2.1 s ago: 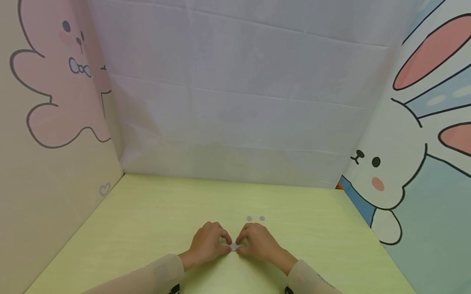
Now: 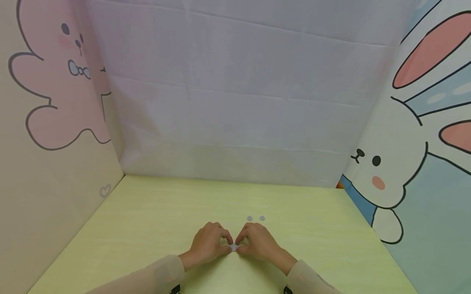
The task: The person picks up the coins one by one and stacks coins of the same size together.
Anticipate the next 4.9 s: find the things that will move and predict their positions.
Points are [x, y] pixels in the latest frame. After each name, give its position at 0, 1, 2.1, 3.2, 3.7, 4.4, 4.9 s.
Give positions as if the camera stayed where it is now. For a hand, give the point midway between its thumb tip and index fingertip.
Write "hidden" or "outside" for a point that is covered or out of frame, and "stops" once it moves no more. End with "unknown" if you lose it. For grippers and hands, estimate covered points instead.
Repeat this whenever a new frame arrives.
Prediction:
right hand: [235, 248] [249, 241] [255, 223] [249, 219] [249, 221] [248, 224] [247, 227]

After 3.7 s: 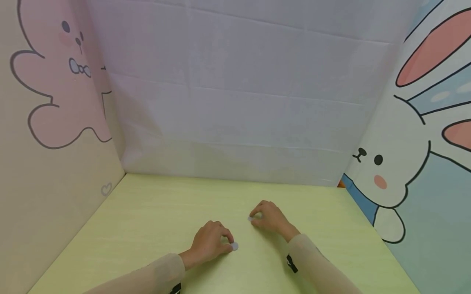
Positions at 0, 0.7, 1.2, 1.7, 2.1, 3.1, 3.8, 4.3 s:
small silver coin: [250, 219] [249, 223] [249, 225] [249, 228] [250, 232] [253, 235] stops
right hand: [250, 220] [249, 223] [248, 226] [249, 229] [250, 232] [253, 235] [254, 238] [255, 239]

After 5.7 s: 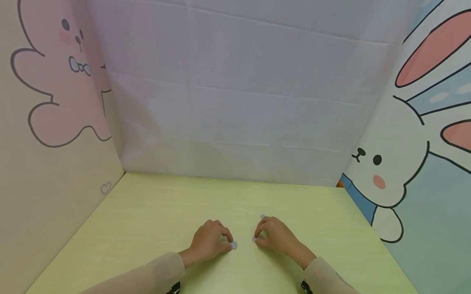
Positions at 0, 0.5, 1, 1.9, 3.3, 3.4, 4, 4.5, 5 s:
left hand: [232, 246] [232, 246] [232, 246] [231, 246] [238, 244] [240, 245] [247, 248] [252, 247] [254, 247]

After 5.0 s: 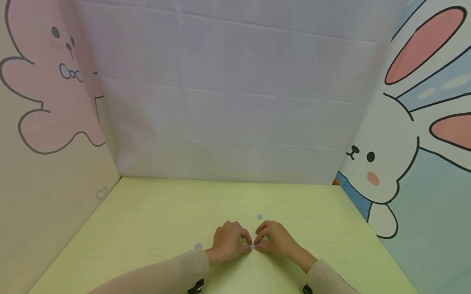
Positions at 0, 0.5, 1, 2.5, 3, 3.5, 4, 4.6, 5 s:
right hand: [254, 246] [254, 248] [255, 246] [260, 217] stops

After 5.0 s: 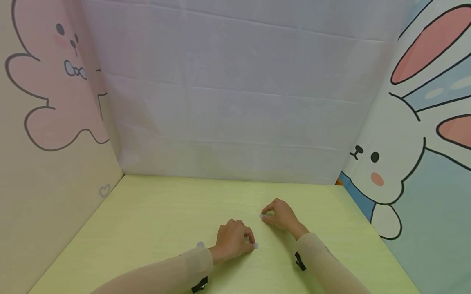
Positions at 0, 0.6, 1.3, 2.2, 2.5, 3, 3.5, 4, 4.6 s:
small silver coin: [262, 216] [261, 217] [262, 217] [263, 219] [263, 220] [264, 222] [264, 223] [264, 226] [264, 228]
right hand: [261, 216] [261, 217] [261, 218] [262, 220] [262, 220] [264, 222] [264, 224] [265, 226] [265, 228]

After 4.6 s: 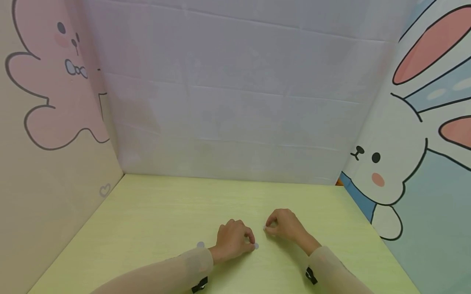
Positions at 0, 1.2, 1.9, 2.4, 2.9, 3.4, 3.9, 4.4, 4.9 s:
small silver coin: [265, 229] [266, 233] [266, 235] [266, 237] [267, 238] [268, 239] [268, 240] stops
right hand: [266, 228] [266, 233] [267, 235] [266, 237] [267, 238] [268, 239] [268, 240] stops

